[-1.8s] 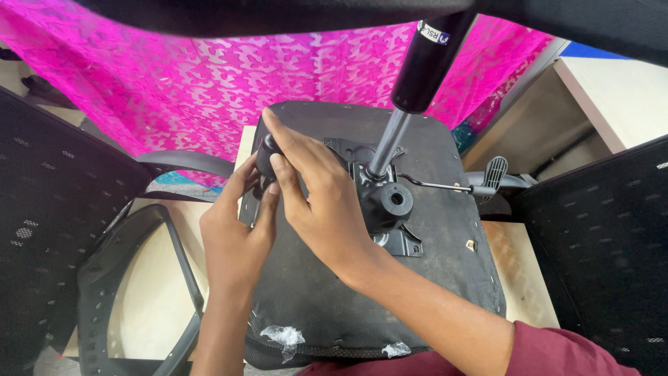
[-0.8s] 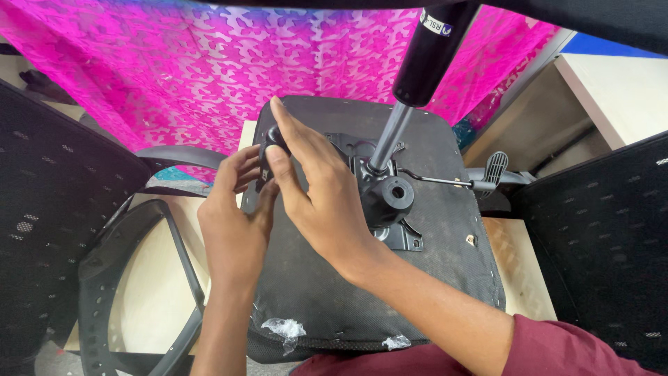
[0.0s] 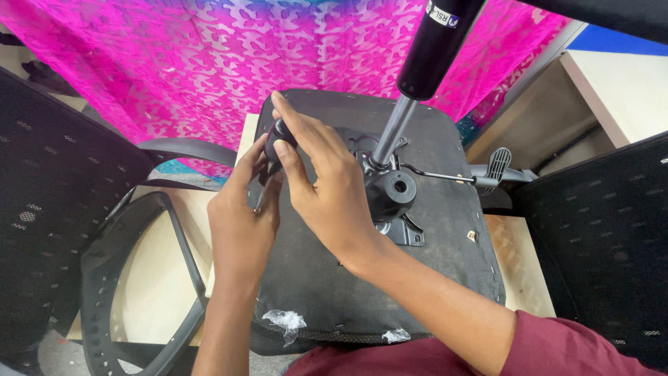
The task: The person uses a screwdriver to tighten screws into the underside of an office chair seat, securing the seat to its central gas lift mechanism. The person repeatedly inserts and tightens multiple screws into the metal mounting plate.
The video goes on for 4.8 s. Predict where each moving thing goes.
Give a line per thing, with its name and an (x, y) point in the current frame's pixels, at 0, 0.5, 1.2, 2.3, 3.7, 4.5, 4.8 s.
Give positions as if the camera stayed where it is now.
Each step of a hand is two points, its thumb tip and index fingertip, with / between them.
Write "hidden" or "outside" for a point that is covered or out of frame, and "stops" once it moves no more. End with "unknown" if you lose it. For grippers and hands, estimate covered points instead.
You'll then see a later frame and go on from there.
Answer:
left hand: (280, 176)/(262, 133) (283, 172)/(262, 136) (281, 176)/(254, 148) (284, 173)/(259, 128) (285, 170)/(263, 127) (285, 174)/(255, 140) (285, 172)/(263, 139)
right hand: (272, 146)/(273, 95) (274, 142)/(277, 83) (262, 160)/(274, 97) (268, 146)/(268, 88) (278, 143)/(279, 83) (264, 162)/(273, 100) (274, 142)/(284, 78)

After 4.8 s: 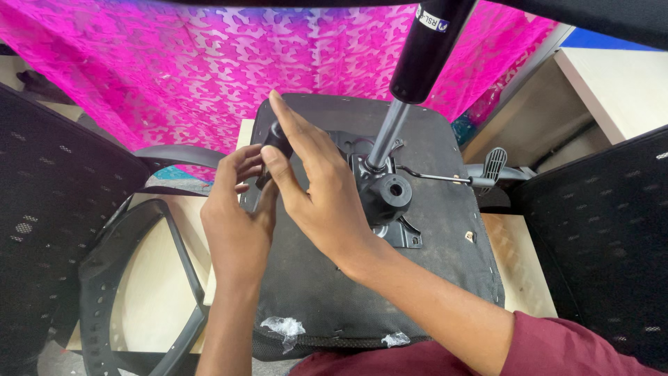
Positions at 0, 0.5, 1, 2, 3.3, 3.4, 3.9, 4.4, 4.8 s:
left hand: (278, 179)/(256, 147) (278, 178)/(255, 149) (281, 177)/(252, 153) (282, 174)/(252, 153) (278, 174)/(242, 150) (284, 178)/(246, 152) (278, 178)/(246, 137) (275, 177)/(246, 138) (279, 176)/(252, 141)
right hand: (265, 152)/(273, 89) (260, 154)/(272, 93) (264, 157)/(273, 94) (265, 167)/(276, 107) (249, 173)/(263, 99) (253, 177)/(259, 113) (256, 163)/(265, 90) (257, 159)/(265, 95) (263, 158)/(258, 97)

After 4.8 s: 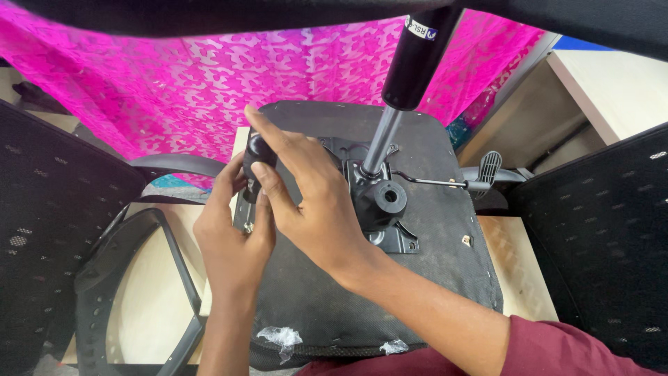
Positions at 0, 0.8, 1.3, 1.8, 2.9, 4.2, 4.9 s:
left hand: (271, 186)/(243, 152) (271, 191)/(232, 156) (268, 192)/(240, 155) (268, 191)/(242, 154) (269, 188)/(232, 165) (262, 195)/(237, 167) (260, 199)/(239, 173)
right hand: (253, 169)/(246, 110) (240, 186)/(238, 130) (249, 172)/(255, 109) (245, 176)/(250, 110) (243, 195)/(241, 135) (238, 180)/(243, 119) (235, 176)/(235, 118)

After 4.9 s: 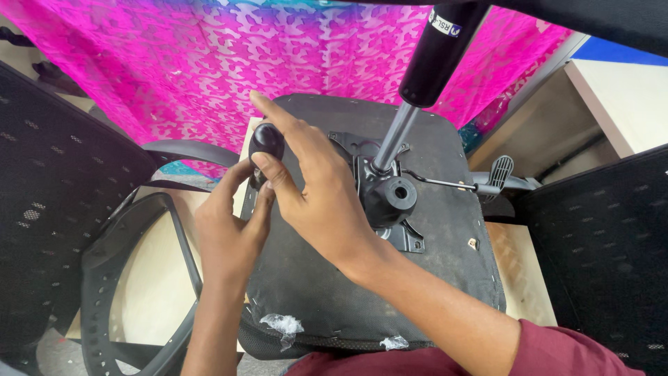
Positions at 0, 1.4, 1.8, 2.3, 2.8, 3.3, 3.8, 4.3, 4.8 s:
black-handled screwdriver: (262, 163) (259, 175) (265, 178) (256, 179) (248, 180) (272, 177) (302, 165) (314, 153) (310, 158)
left hand: (272, 186)/(253, 160) (259, 214)/(254, 204) (263, 216)/(256, 211) (263, 217)/(256, 213) (263, 217)/(258, 212) (263, 221)/(253, 205) (263, 216)/(252, 221) (349, 252)/(343, 245) (375, 275)/(380, 267)
right hand: (252, 159)/(256, 101) (260, 168)/(244, 119) (265, 165)/(249, 128) (237, 181)/(228, 128) (236, 176)/(226, 128) (271, 161)/(254, 125) (284, 159)/(280, 125) (296, 147)/(298, 122) (291, 157)/(293, 130)

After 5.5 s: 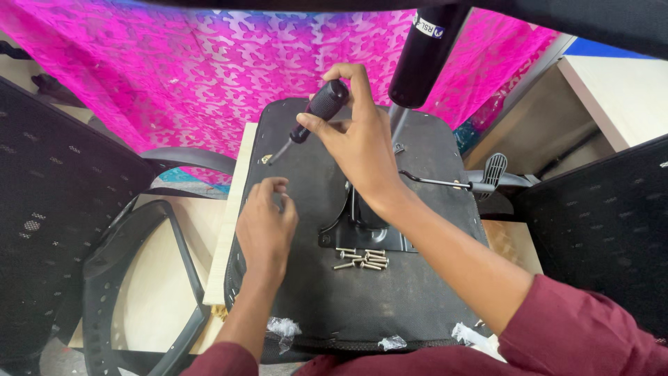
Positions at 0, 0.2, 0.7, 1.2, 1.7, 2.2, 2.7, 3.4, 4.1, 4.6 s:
black-handled screwdriver: (311, 119) (306, 122) (300, 124) (289, 125) (283, 121) (285, 122) (283, 112) (271, 116) (272, 120) (276, 121)
left hand: (284, 197)/(282, 186) (276, 180)/(265, 159) (281, 178)/(265, 156) (282, 178)/(266, 157) (282, 180)/(266, 158) (282, 180)/(270, 160) (288, 122)/(271, 81) (279, 126)/(263, 83) (285, 136)/(265, 108) (289, 137)/(270, 107)
right hand: (302, 116)/(329, 80) (300, 119)/(320, 91) (298, 120)/(309, 97) (281, 121)/(286, 78) (277, 113)/(276, 76) (288, 107)/(285, 66) (280, 112)/(279, 63) (277, 107)/(267, 67) (274, 120)/(265, 74) (274, 119)/(267, 76)

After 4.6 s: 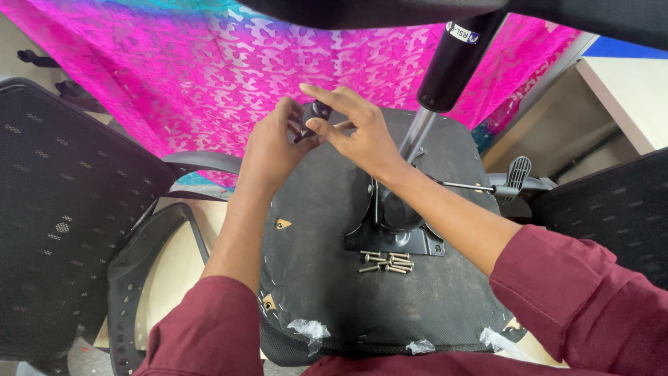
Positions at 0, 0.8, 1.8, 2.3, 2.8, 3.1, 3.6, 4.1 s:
left hand: (320, 142)/(300, 112) (317, 134)/(308, 104) (316, 137)/(301, 110) (322, 136)/(303, 111) (325, 134)/(304, 112) (328, 126)/(309, 98) (327, 127)/(308, 93) (324, 130)/(305, 100)
right hand: (309, 125)/(304, 82) (318, 113)/(307, 78) (317, 118)/(308, 77) (315, 119)/(311, 79) (315, 124)/(311, 84) (318, 114)/(309, 72) stops

